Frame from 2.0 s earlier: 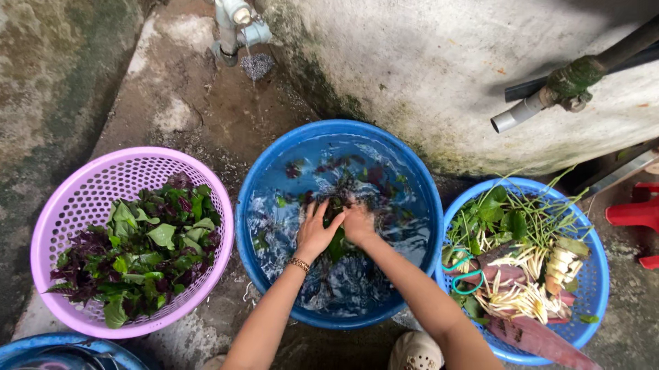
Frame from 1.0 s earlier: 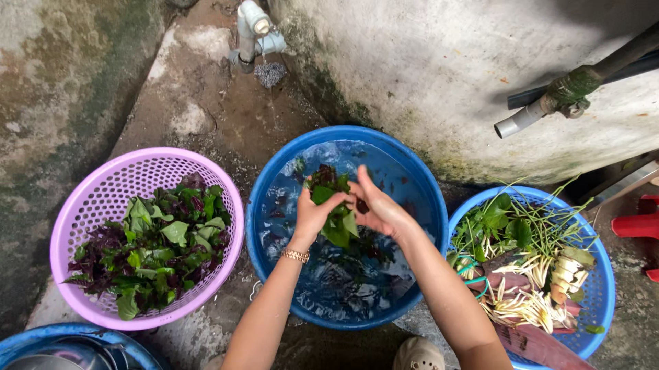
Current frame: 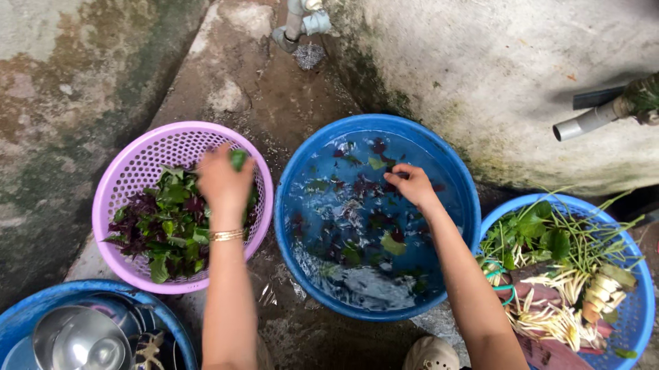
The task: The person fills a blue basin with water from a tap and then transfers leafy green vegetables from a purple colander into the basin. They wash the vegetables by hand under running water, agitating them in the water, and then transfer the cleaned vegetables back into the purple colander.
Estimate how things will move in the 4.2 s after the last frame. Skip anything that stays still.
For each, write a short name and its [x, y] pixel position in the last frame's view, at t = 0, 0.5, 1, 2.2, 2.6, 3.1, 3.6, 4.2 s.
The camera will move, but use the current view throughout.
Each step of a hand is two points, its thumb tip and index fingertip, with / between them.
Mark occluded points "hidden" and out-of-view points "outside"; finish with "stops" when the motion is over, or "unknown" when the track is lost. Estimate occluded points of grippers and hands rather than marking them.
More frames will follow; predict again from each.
bunch of green and purple leaves: hidden [339, 193] [332, 250] [375, 221] [368, 259] [345, 197] [349, 205] [374, 262]
left hand: [254, 164]/[231, 149] [344, 200]/[334, 184] [341, 231]/[337, 235] [383, 227]/[370, 214] [380, 241]/[368, 246] [356, 195]/[339, 173] [356, 204]/[348, 195] [374, 244]/[375, 255]
right hand: [386, 176]/[390, 177] [360, 188]/[363, 180] [347, 246]/[352, 252] [394, 233]/[394, 227] [375, 247]/[375, 257] [388, 180]/[388, 184] [356, 198]/[360, 195] [378, 264]/[379, 271]

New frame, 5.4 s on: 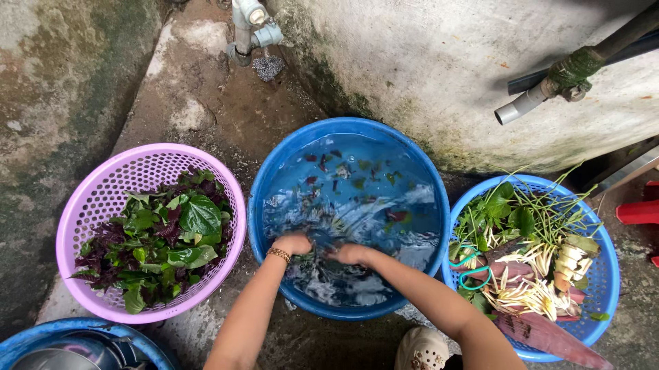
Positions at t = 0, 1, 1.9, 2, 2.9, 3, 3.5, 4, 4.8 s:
bunch of green and purple leaves: [319, 250] [302, 205] [335, 206] [338, 197] [183, 175] [179, 189] hidden hidden hidden
left hand: [309, 243]/[303, 244] [311, 208]/[302, 193] [327, 189]/[324, 188] [333, 187]/[327, 179] [195, 167]/[174, 159] [196, 185]/[148, 177] [292, 183]/[283, 167] [314, 182]/[308, 170] [332, 265]/[327, 269]
right hand: [328, 253]/[326, 253] [359, 196]/[367, 182] [345, 185]/[342, 185] [349, 174]/[341, 176] [325, 179]/[323, 194] [322, 184]/[324, 198] [373, 165]/[374, 156] [322, 171]/[326, 156] [335, 260]/[333, 260]

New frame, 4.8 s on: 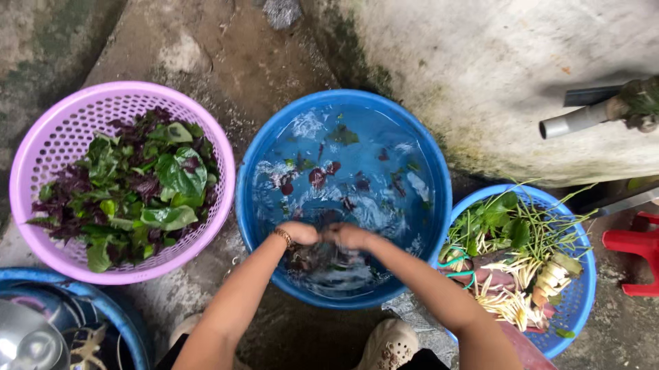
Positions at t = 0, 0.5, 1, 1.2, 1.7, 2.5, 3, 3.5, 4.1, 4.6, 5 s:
small clump of leaf scraps: [317, 238] [319, 167] [327, 196] [340, 215] [347, 218] [286, 202] [342, 230] [331, 168] [355, 212] [351, 199] [323, 163]
left hand: [318, 238]/[312, 241] [330, 169]/[328, 167] [338, 199]/[335, 186] [351, 218]/[342, 206] [347, 202]/[342, 206] [295, 201]/[286, 193] [347, 224]/[340, 224] [337, 170]/[334, 163] [356, 221]/[348, 219] [345, 184]/[347, 190] [325, 163]/[325, 156]
right hand: [323, 235]/[320, 234] [339, 163]/[346, 160] [379, 190]/[380, 182] [369, 221]/[373, 219] [341, 217]/[336, 213] [351, 205]/[345, 199] [346, 251]/[342, 236] [368, 166]/[358, 155] [368, 215]/[369, 220] [352, 186]/[350, 195] [365, 177]/[366, 169]

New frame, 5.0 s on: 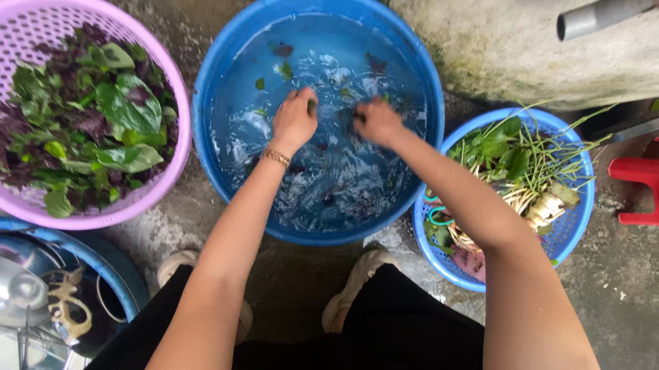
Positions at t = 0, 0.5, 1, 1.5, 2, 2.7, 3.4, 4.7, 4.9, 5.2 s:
small clump of leaf scraps: [311, 107] [314, 188] [320, 142] [318, 110] [338, 152] [314, 121] [286, 93] hidden hidden hidden
left hand: [312, 107]/[313, 98] [303, 177]/[299, 175] [315, 140]/[311, 150] [322, 115]/[313, 112] [327, 161]/[318, 153] [310, 129]/[303, 127] [297, 94]/[285, 71] [300, 167]/[288, 147] [290, 202]/[279, 186] [280, 208]/[285, 201]
right hand: [358, 125]/[359, 116] [332, 183]/[338, 211] [323, 132]/[324, 126] [368, 139]/[371, 131] [340, 147]/[336, 144] [326, 117]/[334, 124] [310, 61]/[284, 73] [302, 130]/[306, 110] [298, 162]/[303, 155] [302, 201]/[296, 197]

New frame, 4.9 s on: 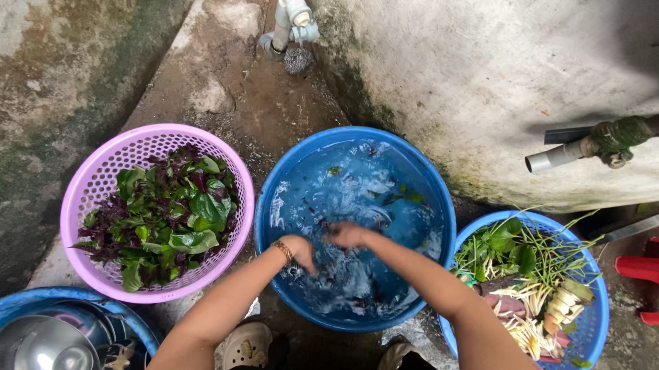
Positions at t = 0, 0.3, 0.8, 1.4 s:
small clump of dark leaf scraps: hidden [321, 264] [348, 194] [353, 262]
left hand: [314, 277]/[304, 261] [304, 282]/[309, 276] [358, 200]/[349, 195] [364, 278]/[353, 264]
right hand: [322, 239]/[326, 233] [325, 276]/[320, 272] [373, 198]/[377, 189] [371, 195]/[369, 191]

